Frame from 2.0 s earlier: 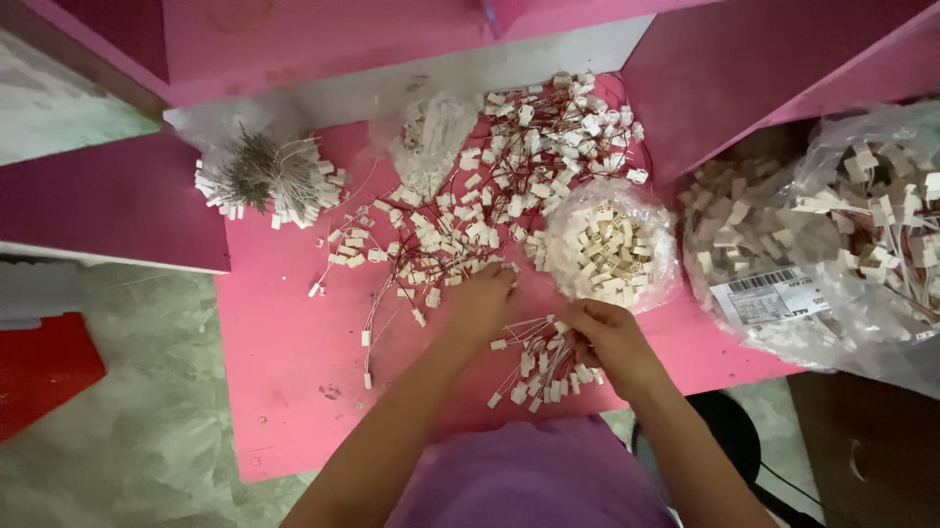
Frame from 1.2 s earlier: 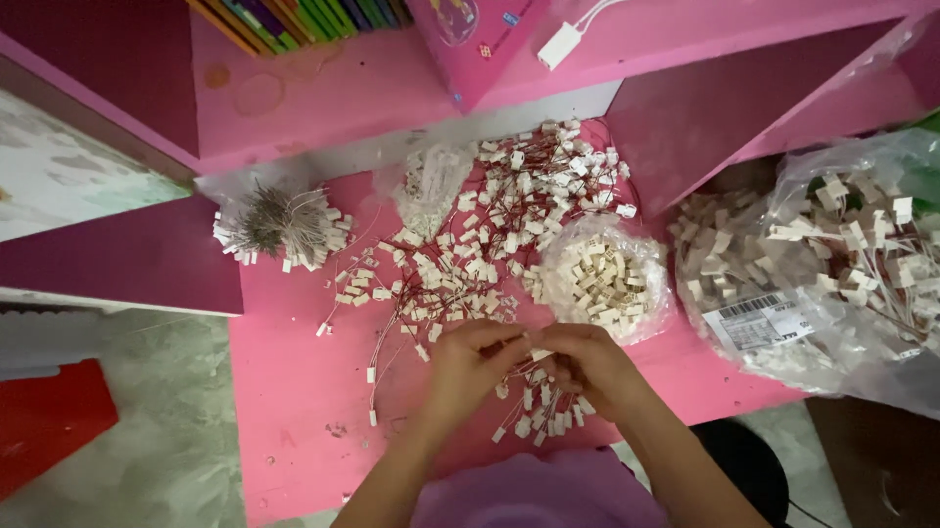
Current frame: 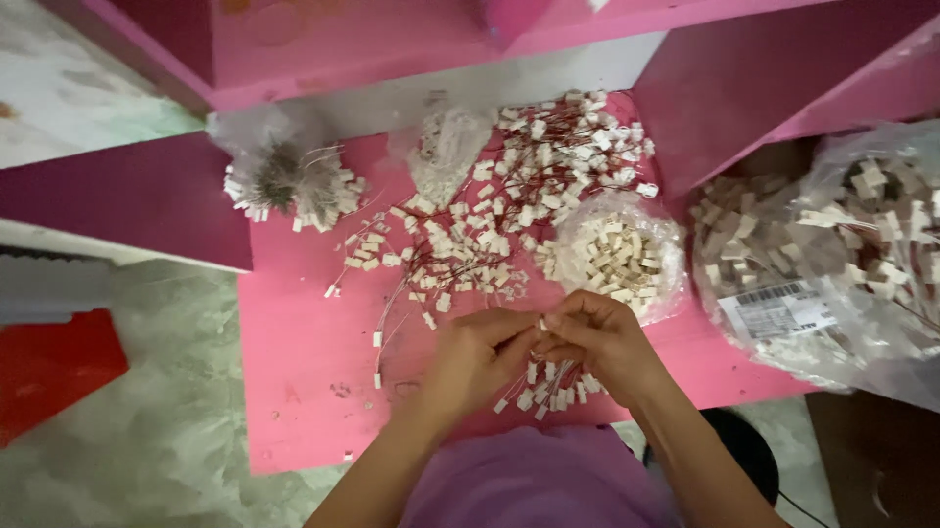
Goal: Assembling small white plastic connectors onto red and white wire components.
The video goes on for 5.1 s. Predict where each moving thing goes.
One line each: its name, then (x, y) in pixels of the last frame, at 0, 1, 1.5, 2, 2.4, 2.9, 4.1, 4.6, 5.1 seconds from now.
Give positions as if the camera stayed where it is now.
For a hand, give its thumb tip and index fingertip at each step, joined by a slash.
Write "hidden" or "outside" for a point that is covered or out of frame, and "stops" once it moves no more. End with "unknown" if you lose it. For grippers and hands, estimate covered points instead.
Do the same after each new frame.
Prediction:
white connector with red and white wires: (378, 367) (448, 390) (470, 418) (455, 404) (456, 364) (475, 368) (484, 345) (479, 340) (491, 335)
left hand: (532, 335)/(538, 316) (423, 351)/(431, 354) (444, 337)/(454, 344) (448, 312)/(459, 311) (453, 290)/(459, 288) (479, 330)/(489, 330) (480, 350)/(469, 361) (490, 343)/(475, 356) (484, 337)/(486, 348)
right hand: (556, 317)/(550, 320) (453, 370)/(458, 379) (474, 348)/(462, 358) (479, 345)/(473, 362) (492, 321)/(477, 310) (520, 300)/(514, 301) (514, 312)/(507, 318) (491, 315)/(486, 318) (511, 304)/(504, 318)

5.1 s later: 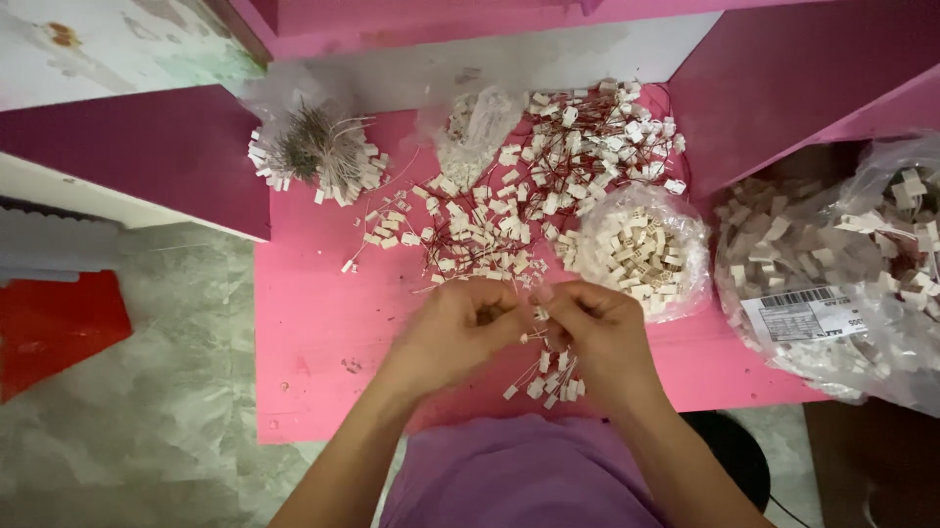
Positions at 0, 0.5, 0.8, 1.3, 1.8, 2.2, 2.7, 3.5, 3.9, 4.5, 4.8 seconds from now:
white connector with red and white wires: (538, 317) (554, 340) (556, 353) (551, 337) (573, 333) (592, 319) (589, 317) hidden hidden hidden hidden
white connector with red and white wires: hidden hidden hidden hidden hidden hidden hidden (444, 284) (439, 313) (398, 337) (402, 337)
left hand: (522, 320)/(521, 332) (519, 292)/(519, 289) (530, 289)/(533, 281) (524, 287)/(521, 293) (567, 315)/(566, 309) (592, 307)/(595, 288) (593, 324)/(603, 301) (464, 305)/(461, 300) (443, 297)/(438, 306) (389, 320)/(404, 324) (401, 320)/(415, 320)
right hand: (546, 291)/(536, 304) (592, 343)/(582, 348) (598, 349)/(593, 367) (579, 324)/(572, 341) (584, 316)/(567, 326) (604, 304)/(592, 311) (617, 301)/(609, 303) (616, 329)/(615, 336) (608, 313)/(614, 310) (515, 279)/(501, 262) (505, 272)/(490, 261)

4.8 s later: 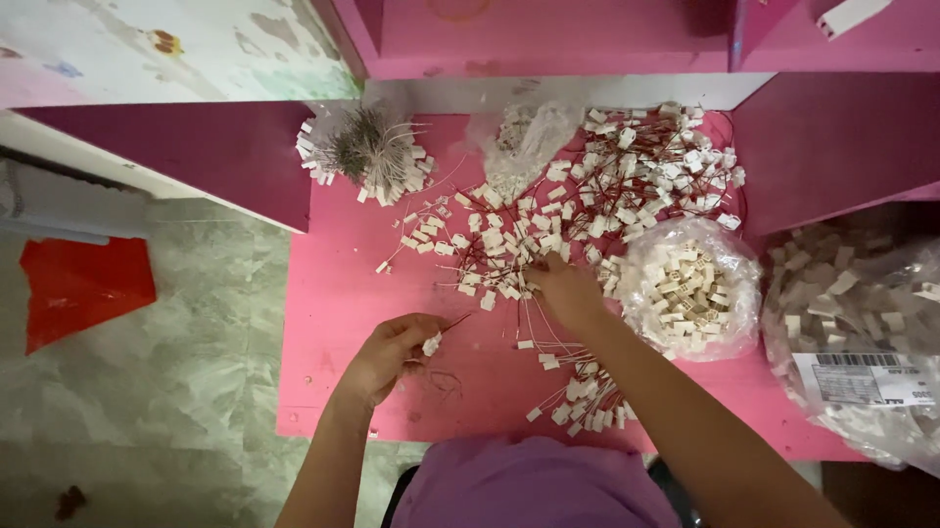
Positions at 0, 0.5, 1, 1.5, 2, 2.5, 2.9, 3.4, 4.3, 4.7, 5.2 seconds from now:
white connector with red and white wires: (432, 345) (493, 345) (502, 361) (482, 403) (465, 446) (461, 444) (463, 449) (450, 429) (448, 427) (447, 437) (448, 444)
small cream connector housing: hidden (561, 306) (547, 344) (532, 381) (596, 356) (600, 372) (592, 375) (536, 347) (529, 364) (548, 368) (540, 378)
small cream connector housing: hidden (557, 330) (543, 383) hidden hidden hidden hidden (566, 400) (563, 423) (585, 408) hidden
left hand: (434, 328)/(446, 328) (484, 329)/(492, 321) (492, 339)/(506, 341) (486, 322)/(499, 323) (512, 364)/(525, 378) (512, 363)/(525, 382) (516, 380)/(529, 386) (504, 374)/(514, 382) (509, 368)/(510, 381) (511, 385)/(511, 395) (516, 393)/(508, 406)
right hand: (541, 288)/(526, 274) (560, 314)/(548, 297) (518, 345)/(508, 345) (488, 392)/(495, 392) (554, 345)/(545, 353) (550, 352)/(543, 361) (544, 358)/(536, 358) (551, 356)/(534, 335) (531, 386)/(517, 349) (565, 350)/(563, 349) (554, 360)/(559, 369)

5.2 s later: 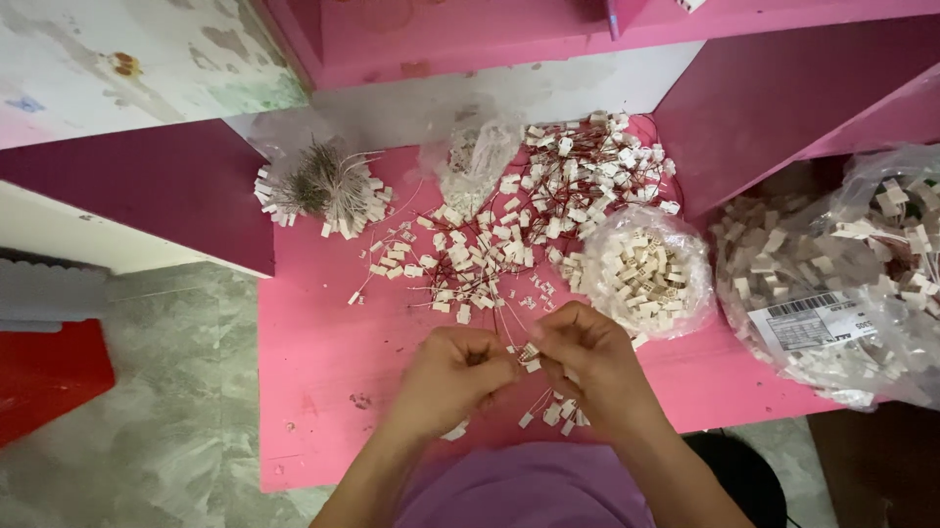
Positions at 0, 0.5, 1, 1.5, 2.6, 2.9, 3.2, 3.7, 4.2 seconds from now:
white connector with red and white wires: (457, 428) (505, 355) (514, 365) (516, 379) (550, 339) (550, 337) (552, 338) (543, 346) (506, 366)
small cream connector housing: (529, 351) (527, 345) (531, 362) (583, 357) (575, 315) (573, 315) (570, 319) (558, 338) (566, 343)
left hand: (510, 370)/(505, 383) (510, 361)/(509, 376) (521, 372)/(519, 376) (519, 293)/(520, 288) (565, 321)/(572, 307) (564, 322)/(570, 306) (564, 326)/(569, 307) (544, 335)/(548, 321) (475, 306)/(478, 294)
right hand: (538, 331)/(544, 340) (540, 326)/(541, 335) (539, 347)/(543, 352) (589, 349)/(579, 360) (587, 306)/(590, 313) (590, 303)/(594, 311) (587, 305)/(591, 316) (572, 325)/(577, 332) (570, 320)/(570, 337)

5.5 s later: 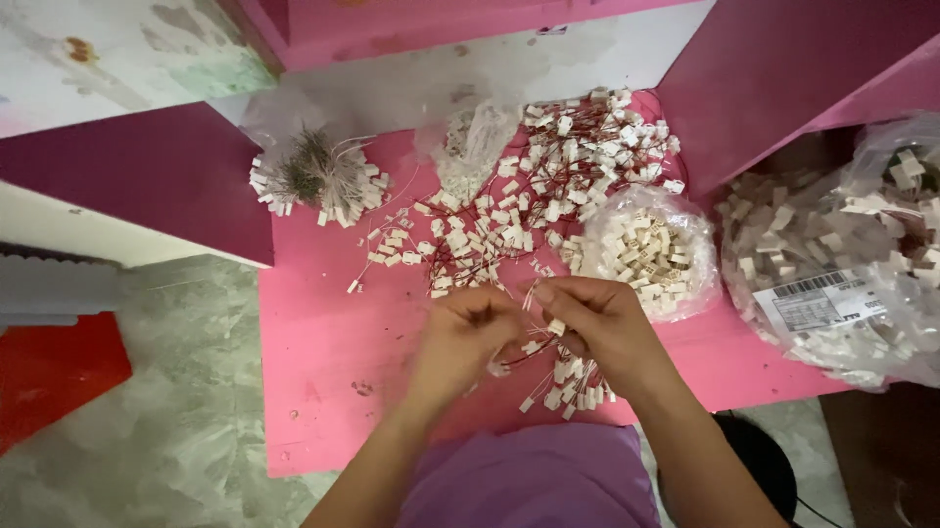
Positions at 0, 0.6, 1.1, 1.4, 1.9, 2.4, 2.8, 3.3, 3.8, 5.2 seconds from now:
white connector with red and white wires: (485, 374) (478, 392) (483, 381) (524, 346) (526, 345) (525, 349) (517, 365) (526, 361) (550, 328) (559, 317)
left hand: (515, 318)/(524, 320) (519, 338)/(526, 338) (517, 330)/(523, 342) (523, 352)/(518, 366) (522, 345)/(522, 358) (528, 339)/(533, 350) (538, 344)/(542, 356) (523, 296)/(519, 287) (555, 305)/(555, 301) (555, 312)/(565, 292)
right hand: (549, 293)/(533, 294) (556, 306)/(547, 314) (547, 309)/(539, 321) (560, 294)/(544, 319) (559, 294)/(542, 315) (541, 303)/(534, 299) (557, 318)/(542, 327) (576, 339)/(570, 350) (568, 306)/(556, 318) (588, 304)/(571, 308)

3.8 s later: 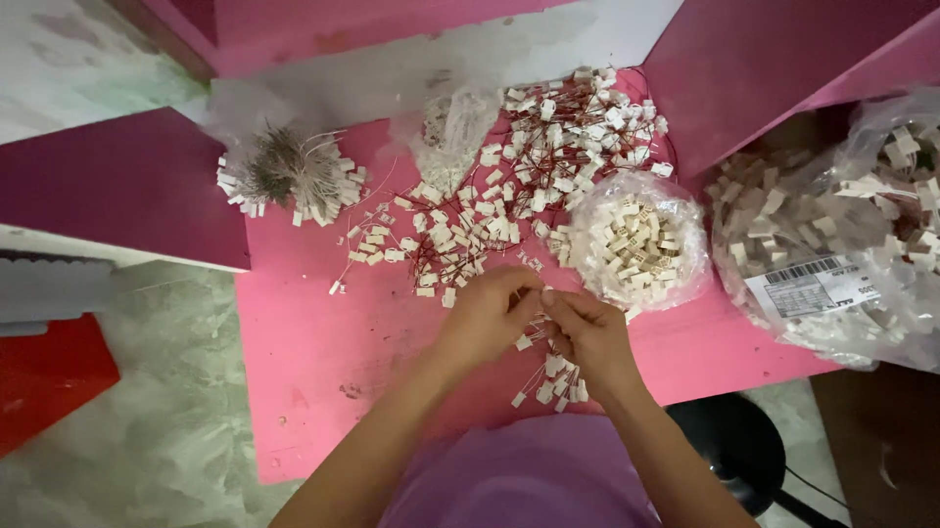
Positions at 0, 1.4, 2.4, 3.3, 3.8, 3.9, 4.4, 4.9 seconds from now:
white connector with red and white wires: (532, 320) (537, 312) (536, 326) (555, 335) hidden hidden hidden hidden
white connector with red and white wires: hidden hidden hidden (460, 299) (477, 336) (471, 348) (454, 371) (452, 403)
left hand: (536, 297)/(536, 292) (531, 309)/(541, 287) (538, 318)/(551, 299) (459, 307)/(450, 297) (464, 315)/(468, 320) (462, 304)/(470, 301) (470, 298)/(484, 296) (491, 326)/(504, 332)
right hand: (551, 297)/(539, 308) (567, 297)/(550, 301) (560, 301)/(572, 318) (561, 310)/(562, 318) (476, 321)/(482, 350) (470, 335)/(476, 359) (504, 332)/(493, 302) (528, 304)/(525, 318)

